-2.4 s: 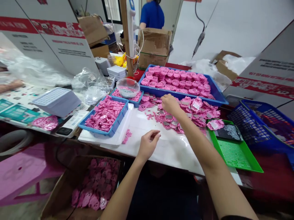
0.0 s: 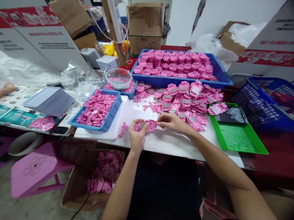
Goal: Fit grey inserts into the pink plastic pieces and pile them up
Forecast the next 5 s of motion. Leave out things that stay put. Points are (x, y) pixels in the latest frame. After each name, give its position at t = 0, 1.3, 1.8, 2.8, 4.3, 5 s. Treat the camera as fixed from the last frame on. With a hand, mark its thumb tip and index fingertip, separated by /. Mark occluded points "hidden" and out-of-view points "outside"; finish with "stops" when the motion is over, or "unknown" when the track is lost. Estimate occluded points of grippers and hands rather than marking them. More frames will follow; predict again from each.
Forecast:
pink plastic shell with grey insert: (147, 126) (150, 128) (157, 129) (156, 135) (156, 132) (156, 131)
left hand: (149, 122)/(143, 121) (151, 125)/(145, 124) (156, 126)/(151, 124) (153, 123)/(151, 117) stops
right hand: (158, 124)/(158, 123) (157, 122)/(158, 125) (161, 121)/(164, 124) (128, 128)/(124, 127) (170, 125)/(162, 127) (163, 122)/(161, 120)

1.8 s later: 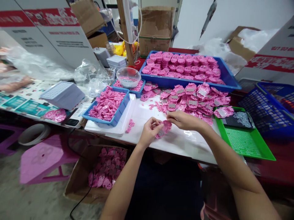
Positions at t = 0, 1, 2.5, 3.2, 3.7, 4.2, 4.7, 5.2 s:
pink plastic shell with grey insert: (163, 128) (162, 134) (162, 130) (162, 130) (164, 133) (164, 125) stops
left hand: (163, 124)/(158, 123) (159, 122)/(158, 116) (160, 122)/(157, 115) (158, 121)/(157, 116) (161, 123)/(160, 118) (163, 127)/(162, 118) (162, 127)/(165, 124) (162, 126)/(163, 123)
right hand: (168, 120)/(170, 123) (135, 125)/(131, 124) (175, 126)/(168, 127) (170, 122)/(167, 120) (165, 125)/(161, 123) (167, 124)/(165, 119) (166, 126)/(164, 124) (166, 126)/(163, 124)

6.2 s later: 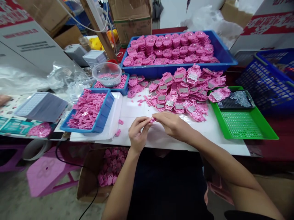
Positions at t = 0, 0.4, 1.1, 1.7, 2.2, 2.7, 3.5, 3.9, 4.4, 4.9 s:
pink plastic shell with grey insert: hidden hidden hidden hidden hidden (137, 87) (140, 121) (140, 121) (141, 122) (146, 124)
left hand: (151, 123)/(152, 118) (150, 123)/(151, 118) (152, 121)/(147, 113) (151, 120)/(154, 119) (150, 119)/(153, 117) (148, 116)/(149, 113) (140, 115)/(139, 113) (141, 114)/(140, 113) (137, 114)/(141, 116) (143, 114)/(146, 120)
right hand: (159, 121)/(150, 120) (158, 122)/(150, 121) (157, 119)/(153, 113) (171, 74)/(171, 74) (144, 90)/(143, 88) (147, 84)/(146, 86) (141, 100)/(139, 101) (142, 101)/(142, 101) (138, 107)/(137, 108) (144, 112)/(141, 114)

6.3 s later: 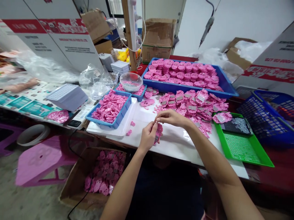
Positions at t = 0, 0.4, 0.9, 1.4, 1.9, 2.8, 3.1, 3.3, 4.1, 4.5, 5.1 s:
pink plastic shell with grey insert: (158, 133) (158, 137) (159, 135) (156, 129) (155, 130) (156, 130) (156, 129) (155, 124) stops
small pink plastic clip: (133, 123) (139, 120) (148, 116) (158, 111) (155, 120) (154, 120) (154, 120) hidden hidden hidden hidden
left hand: (158, 122)/(160, 127) (159, 127)/(158, 132) (158, 125)/(158, 132) (153, 119)/(157, 124) (151, 119)/(155, 124) (150, 120)/(155, 124) (152, 121)/(156, 122) (153, 123)/(156, 120) (154, 126)/(156, 120) (155, 126)/(156, 122) (153, 125)/(153, 122)
right hand: (156, 120)/(155, 121) (133, 124)/(135, 124) (138, 122)/(138, 122) (159, 113)/(160, 110) (155, 123)/(154, 120) (156, 123)/(154, 119) (156, 123)/(154, 120) (158, 122)/(155, 118) (158, 124)/(155, 123) (159, 126)/(156, 125) (162, 125)/(158, 124)

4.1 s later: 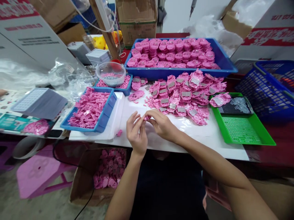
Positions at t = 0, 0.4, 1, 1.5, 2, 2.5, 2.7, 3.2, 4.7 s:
pink plastic shell with grey insert: (147, 119) (146, 121) (147, 121) (148, 122) (146, 124) (149, 123) (150, 122) (152, 121) (155, 125)
right hand: (148, 119)/(144, 118) (149, 121)/(145, 121) (152, 120)/(147, 119) (151, 123)/(149, 124) (151, 125)/(148, 125) (150, 126)/(145, 119) (150, 125)/(145, 117) (152, 119)/(149, 115) (157, 110)/(156, 112)

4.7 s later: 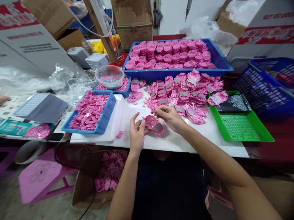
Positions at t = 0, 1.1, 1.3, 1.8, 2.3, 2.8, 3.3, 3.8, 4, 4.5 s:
right hand: (155, 110)/(154, 112) (158, 110)/(158, 108) (157, 110)/(157, 108) (158, 110)/(158, 108) (158, 111)/(157, 108) (157, 111)/(157, 109) (159, 110)/(159, 109) (157, 110)/(158, 109) (157, 110)/(157, 109) (154, 111)/(153, 109)

